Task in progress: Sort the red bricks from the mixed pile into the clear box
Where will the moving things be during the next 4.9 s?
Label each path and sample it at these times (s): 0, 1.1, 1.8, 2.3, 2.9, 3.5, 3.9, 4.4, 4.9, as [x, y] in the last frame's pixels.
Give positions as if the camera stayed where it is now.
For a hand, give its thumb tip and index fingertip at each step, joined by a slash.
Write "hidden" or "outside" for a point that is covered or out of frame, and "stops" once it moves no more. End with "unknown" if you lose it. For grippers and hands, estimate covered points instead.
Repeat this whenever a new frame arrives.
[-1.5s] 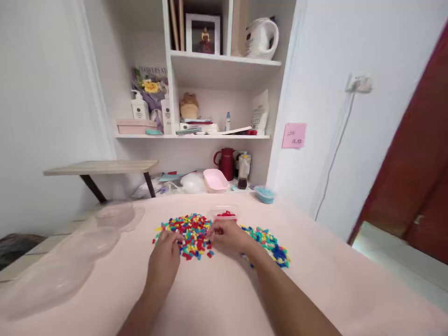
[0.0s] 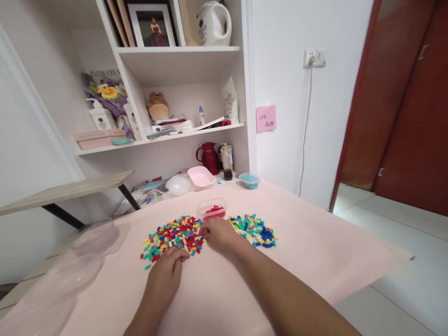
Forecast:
right hand: [208, 236]/[200, 236] [199, 226]/[199, 234] [213, 239]/[201, 236] [204, 242]/[199, 237] [203, 239]/[202, 241] [198, 217]/[200, 216] [200, 219]/[200, 224] [206, 247]/[199, 241] [203, 244]/[200, 244]

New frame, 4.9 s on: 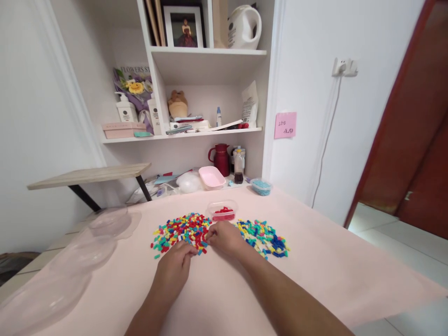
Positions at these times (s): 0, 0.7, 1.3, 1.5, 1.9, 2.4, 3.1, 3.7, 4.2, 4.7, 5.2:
pile of mixed-colour bricks: [183, 232] [183, 232] [183, 232] [183, 232] [183, 232] [183, 232] [183, 232] [183, 232] [185, 234] [186, 237] [185, 242]
handful of red bricks: hidden [220, 225] [221, 231] [223, 231] [222, 220] [220, 205] hidden hidden hidden hidden hidden
left hand: [186, 255]/[198, 256] [187, 254]/[198, 258] [180, 245]/[190, 244] [171, 243]/[182, 239] [154, 246]/[164, 237] [165, 243]/[172, 238] [162, 243]/[167, 239] [151, 226]/[157, 220] [168, 234]/[171, 230] [182, 244]/[187, 241] [151, 233]/[157, 227]
right hand: [212, 242]/[209, 241] [214, 210]/[210, 211] [219, 206]/[206, 215] [220, 205]/[209, 215] [232, 187]/[225, 193] [214, 194]/[214, 204] [222, 276]/[221, 275] [230, 202]/[224, 202] [200, 246]/[200, 227] [197, 239]/[185, 239] [209, 232]/[202, 228]

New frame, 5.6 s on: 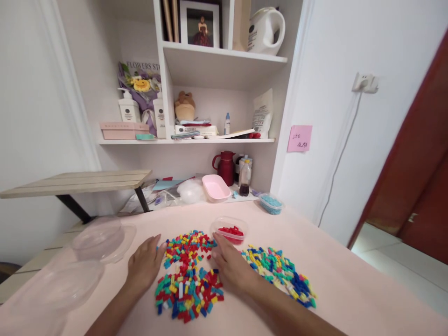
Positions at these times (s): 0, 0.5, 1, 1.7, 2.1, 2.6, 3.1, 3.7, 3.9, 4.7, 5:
pile of mixed-colour bricks: [188, 275] [187, 278] [186, 304] [186, 295] stops
clear box of red bricks: [230, 231] [230, 227] [230, 227] [230, 227] [230, 227] [230, 227] [225, 225] [222, 243] stops
left hand: [161, 244]/[160, 238] [179, 242]/[180, 235] [182, 270]/[186, 256] [133, 293]/[141, 274] [145, 298]/[149, 274] [148, 292]/[151, 267] [146, 291]/[148, 270] [147, 289]/[149, 271] [144, 287]/[148, 273] stops
right hand: [214, 253]/[212, 235] [189, 238]/[188, 228] [182, 264]/[174, 261] [226, 250]/[218, 242] [208, 256]/[207, 251] [227, 276]/[220, 249] [233, 234]/[232, 226] [239, 253]/[230, 237] [234, 269]/[225, 270] [235, 283]/[228, 284] [234, 279]/[230, 282]

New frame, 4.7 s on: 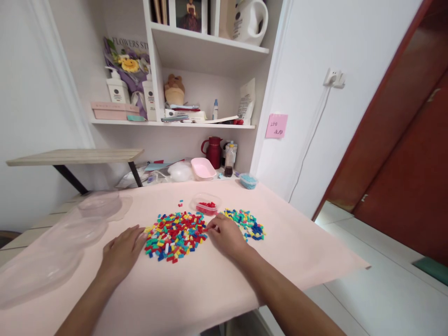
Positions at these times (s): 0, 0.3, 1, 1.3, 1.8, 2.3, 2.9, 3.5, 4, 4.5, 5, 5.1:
small red brick: [206, 231] [206, 227] [204, 209] hidden hidden hidden hidden hidden hidden hidden hidden hidden
small red brick: hidden hidden hidden hidden hidden hidden [206, 240] [207, 243] [209, 243] [216, 197] hidden hidden
right hand: [212, 230]/[207, 232] [211, 227]/[208, 229] [207, 211]/[202, 212] [212, 239]/[204, 236] [216, 236]/[205, 230] [216, 237]/[204, 229] [215, 240]/[204, 239] [211, 243]/[205, 241] [213, 246]/[209, 246] [219, 199]/[216, 196] [208, 240]/[195, 243] [208, 242]/[195, 245]

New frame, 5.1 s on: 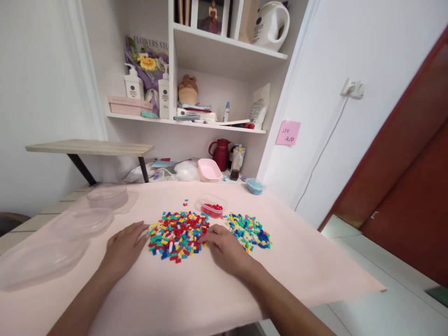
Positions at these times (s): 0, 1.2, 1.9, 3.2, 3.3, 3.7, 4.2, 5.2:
right hand: [212, 244]/[199, 246] [213, 250]/[212, 251] [222, 244]/[211, 231] [219, 240]/[212, 240] [220, 240]/[213, 241] [220, 241]/[210, 239] [216, 242]/[204, 241] [220, 243]/[207, 245]

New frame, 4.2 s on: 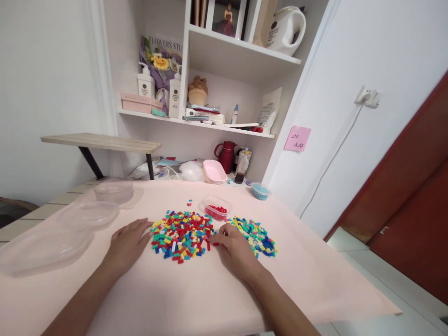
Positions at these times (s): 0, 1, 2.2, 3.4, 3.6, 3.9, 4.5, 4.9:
small red brick: [215, 245] [215, 245] [225, 235] hidden hidden hidden hidden hidden
right hand: [220, 244]/[207, 242] [223, 246]/[210, 247] [231, 234]/[225, 236] [230, 235]/[222, 237] [220, 243]/[213, 241] [217, 249]/[210, 249] [221, 215]/[215, 210] [221, 234]/[211, 238]

